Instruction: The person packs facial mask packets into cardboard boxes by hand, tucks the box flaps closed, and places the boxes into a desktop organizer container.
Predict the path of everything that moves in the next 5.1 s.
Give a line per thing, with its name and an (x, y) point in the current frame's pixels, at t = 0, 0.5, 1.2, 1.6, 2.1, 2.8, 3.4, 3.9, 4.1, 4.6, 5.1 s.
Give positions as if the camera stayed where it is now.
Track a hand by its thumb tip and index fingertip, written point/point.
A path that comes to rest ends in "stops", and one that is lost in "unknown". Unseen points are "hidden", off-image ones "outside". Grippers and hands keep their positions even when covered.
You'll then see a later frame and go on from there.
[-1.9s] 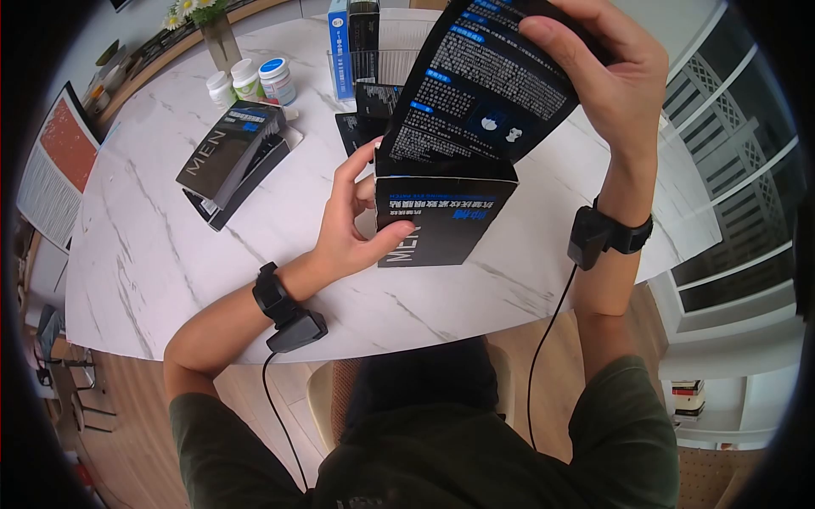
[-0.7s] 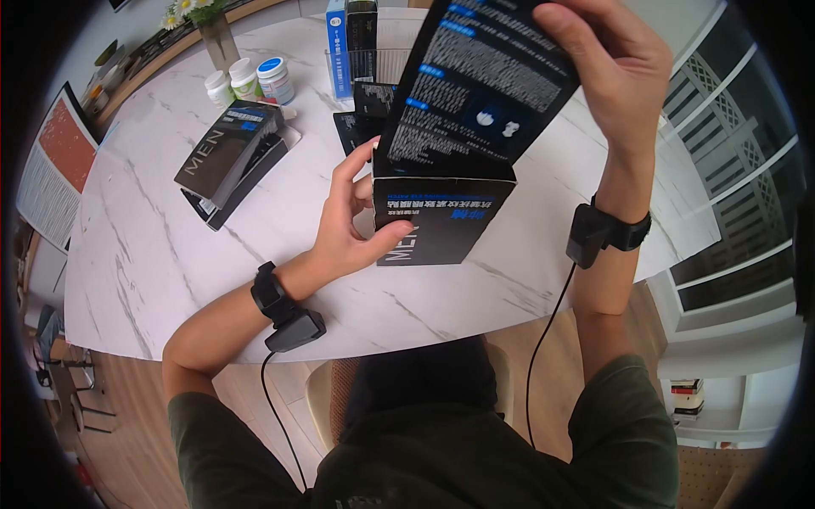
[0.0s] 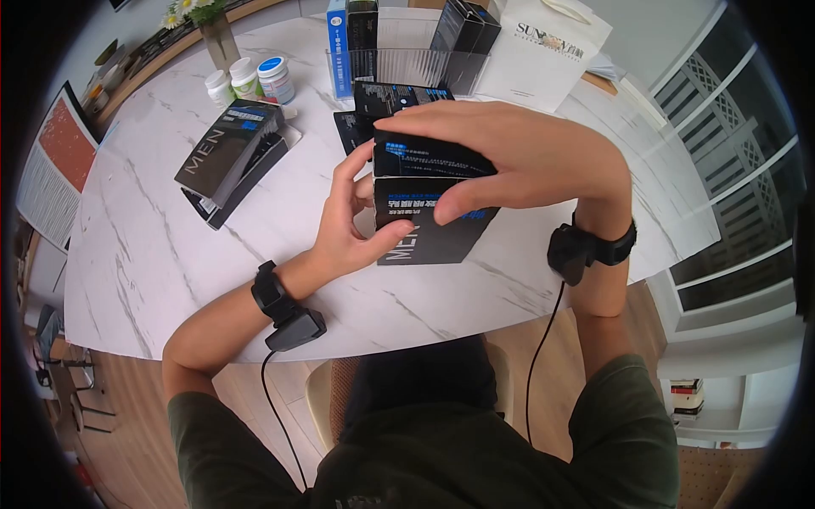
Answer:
black facial mask packet: (401, 97) (401, 97) (402, 102) (415, 101) (459, 62) (503, 66) (469, 73) (437, 81) (420, 89) (425, 87) (429, 84)
right hand: (443, 219)/(397, 125) (408, 152)/(379, 75) (416, 109)/(437, 100) (441, 116)/(464, 92) (487, 44)/(490, 47) outside outside (493, 9)/outside (473, 18)/outside unknown

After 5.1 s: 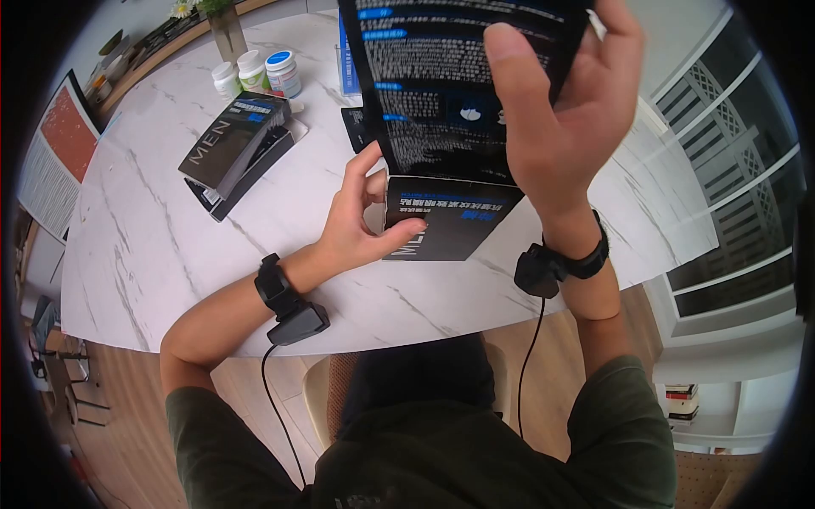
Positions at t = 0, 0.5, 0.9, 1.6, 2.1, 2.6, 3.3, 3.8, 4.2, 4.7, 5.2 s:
black facial mask packet: (452, 79) (471, 86) (474, 88) (474, 91) (445, 159) hidden hidden hidden hidden hidden hidden
black facial mask packet: (403, 98) (403, 98) (403, 98) (403, 98) (403, 98) (403, 98) (414, 100) (417, 100) (446, 76) (505, 31) (483, 65)
right hand: (518, 27)/outside (533, 30)/outside (554, 29)/outside (524, 49)/outside (491, 169)/(481, 163) (461, 95)/(467, 86) (442, 111)/(474, 124) (452, 102)/(481, 112) (488, 60)/(495, 58) outside outside

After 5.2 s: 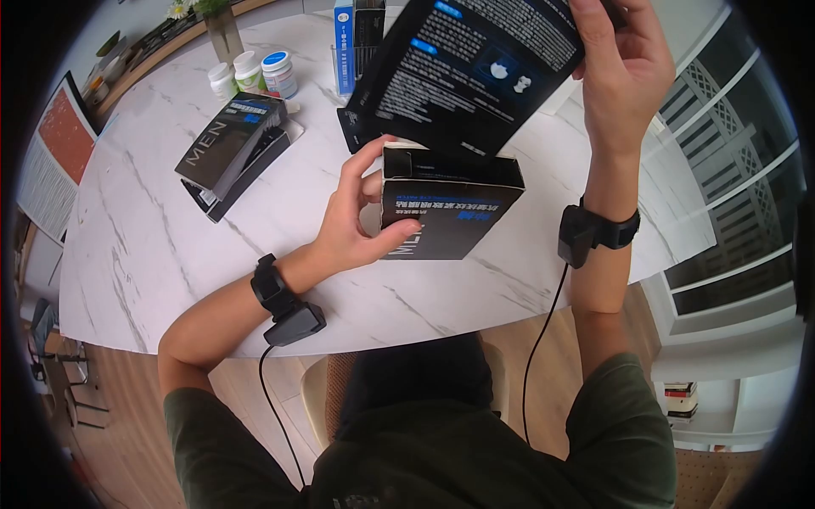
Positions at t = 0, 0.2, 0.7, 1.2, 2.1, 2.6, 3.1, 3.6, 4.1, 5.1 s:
black MEN mask box: (446, 214) (446, 216) (447, 216) (446, 215) (445, 213) (446, 214) (447, 214) (442, 221) (440, 222) (410, 224)
black facial mask packet: (478, 64) (497, 77) (508, 85) (501, 90) (439, 160) (425, 165) (428, 166) hidden hidden hidden
right hand: outside outside (609, 20)/(606, 7) (599, 24)/(602, 15) (484, 169)/(461, 143) (461, 172)/(443, 114) (467, 173)/(452, 114) (430, 185)/(387, 140) (417, 169)/(363, 146) (421, 221)/(361, 167)

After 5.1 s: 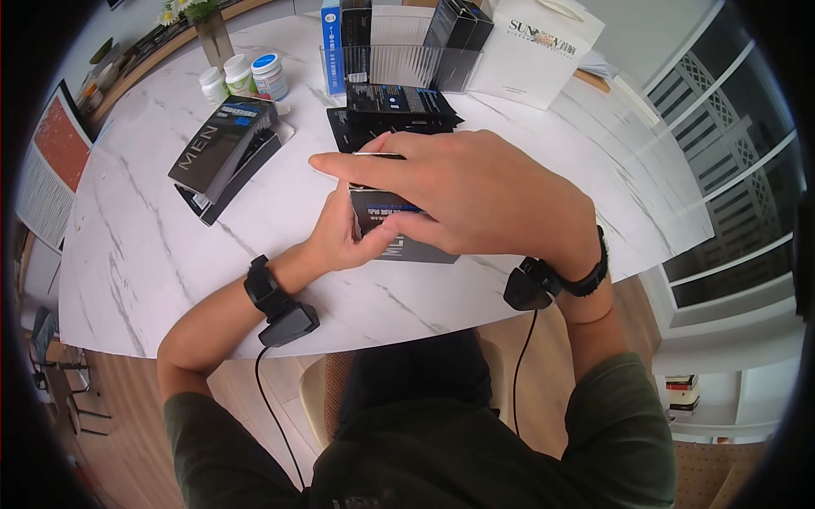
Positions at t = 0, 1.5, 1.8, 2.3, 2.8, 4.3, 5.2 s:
black MEN mask box: (397, 223) (447, 205) (444, 206) (447, 198) outside (436, 38) (433, 47)
left hand: (398, 226)/(387, 151) (409, 230)/(390, 139) (408, 231)/(392, 147) (409, 222)/(390, 143) (404, 210)/(391, 136) (402, 212)/(405, 147) (407, 215)/(399, 240)
right hand: (407, 219)/(346, 167) (459, 229)/(387, 137) (445, 240)/(373, 158) (475, 219)/(403, 134) outside outside (262, 114)/(273, 92)

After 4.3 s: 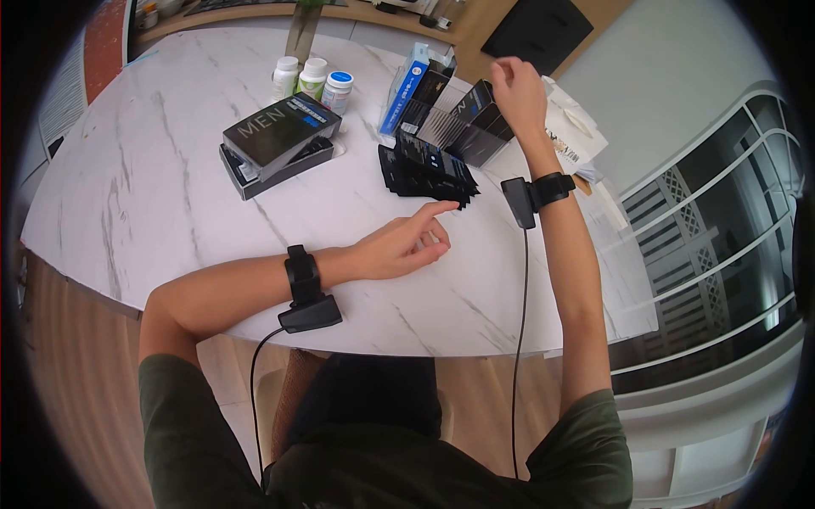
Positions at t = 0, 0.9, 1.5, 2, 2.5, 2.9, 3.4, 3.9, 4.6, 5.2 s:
glossy black MEN mask box: (281, 129) (281, 130) (284, 133) (457, 165) (480, 237) (488, 246) (470, 248) stops
left hand: (438, 250)/(455, 202) (443, 253)/(423, 271) (444, 254)/(423, 271) (433, 242)/(449, 230) (442, 236)/(431, 157) (437, 239)/(423, 158) (438, 248)/(423, 162) (433, 256)/(429, 197) (435, 251)/(438, 204) (435, 250)/(437, 206)
right hand: (493, 67)/(499, 67) (331, 124)/(343, 110) (335, 121)/(342, 128) (522, 141)/(526, 143) (517, 221)/(524, 221) (521, 221)/(528, 221) (547, 171)/(536, 149) (446, 181)/(450, 170) (465, 181)/(472, 169) (452, 179)/(462, 164)

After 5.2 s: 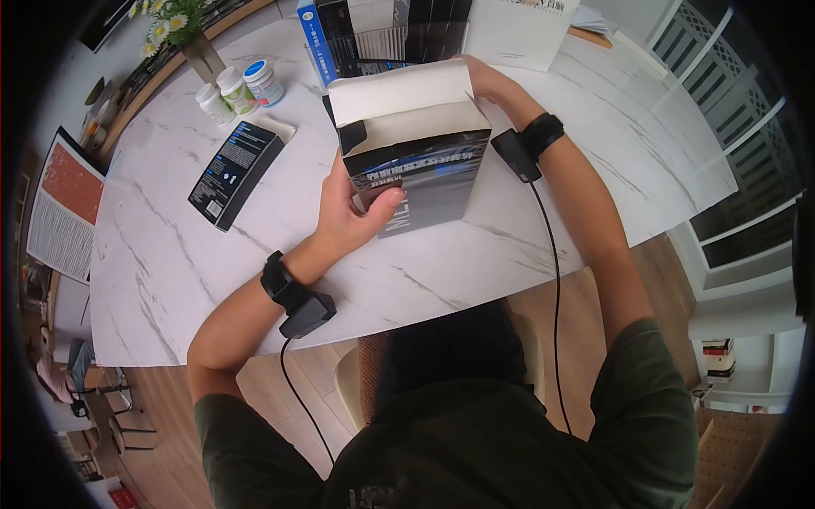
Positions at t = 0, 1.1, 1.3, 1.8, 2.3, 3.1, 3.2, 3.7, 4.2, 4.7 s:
black facial mask packet: (397, 65) (433, 48) (433, 26) (430, 35) (425, 52) (421, 70) (412, 79) (410, 100) (408, 105) (384, 138)
right hand: (429, 90)/(438, 69) (456, 43)/(456, 40) outside outside outside outside (452, 20)/outside (430, 51)/(408, 21) (442, 40)/(410, 26) (400, 125)/(338, 33)

